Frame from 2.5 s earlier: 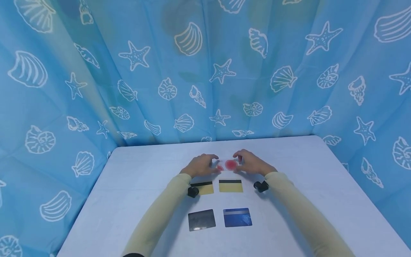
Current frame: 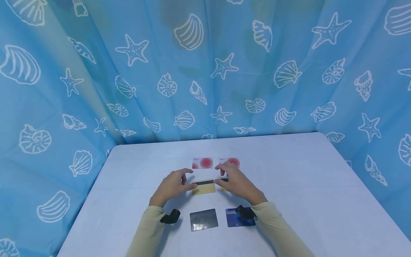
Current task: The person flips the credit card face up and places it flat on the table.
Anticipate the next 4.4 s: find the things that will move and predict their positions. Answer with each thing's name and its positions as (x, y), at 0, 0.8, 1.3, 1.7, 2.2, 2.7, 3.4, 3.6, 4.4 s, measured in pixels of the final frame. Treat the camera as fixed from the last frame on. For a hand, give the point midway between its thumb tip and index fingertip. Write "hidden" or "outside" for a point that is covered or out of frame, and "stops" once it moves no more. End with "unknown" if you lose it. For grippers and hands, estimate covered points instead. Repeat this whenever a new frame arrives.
right hand: (217, 174) (215, 181) stops

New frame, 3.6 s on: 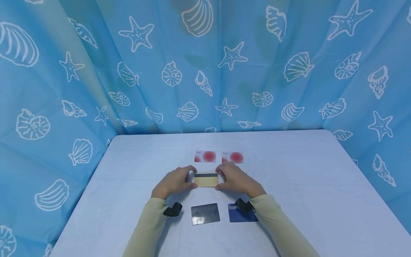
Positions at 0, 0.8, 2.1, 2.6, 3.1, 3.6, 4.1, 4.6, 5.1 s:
left hand: (200, 178) (201, 177) (210, 175) (213, 176) (214, 175) (214, 175) (212, 174) stops

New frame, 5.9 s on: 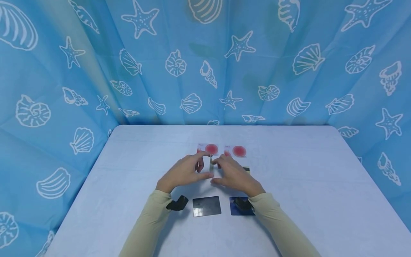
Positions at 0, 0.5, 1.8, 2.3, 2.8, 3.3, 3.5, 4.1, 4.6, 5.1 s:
left hand: (215, 165) (210, 161) (202, 163) (202, 165) stops

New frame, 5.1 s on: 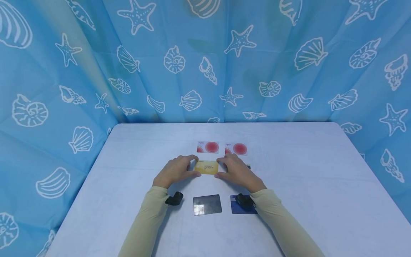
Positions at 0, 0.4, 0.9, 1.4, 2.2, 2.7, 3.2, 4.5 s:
left hand: (203, 166) (203, 166) (203, 166) (205, 162) (223, 155) (229, 160) (230, 164) (231, 170)
right hand: (219, 168) (219, 167) (222, 158) (228, 152) (245, 147) (249, 152) (247, 158) (249, 171)

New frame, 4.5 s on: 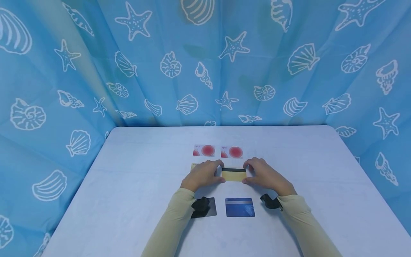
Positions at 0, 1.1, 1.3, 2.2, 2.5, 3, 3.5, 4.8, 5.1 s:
left hand: (226, 173) (227, 172) (226, 172) (227, 170) (229, 169) (233, 169) (235, 169) stops

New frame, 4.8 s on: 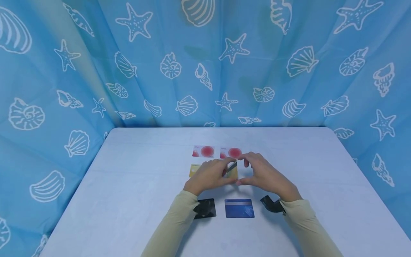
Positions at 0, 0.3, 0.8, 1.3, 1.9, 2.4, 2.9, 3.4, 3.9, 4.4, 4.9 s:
left hand: (238, 171) (237, 170) (238, 170) (239, 170) (236, 169) (233, 163) (230, 164) (228, 165) (227, 167) (226, 170) (225, 171)

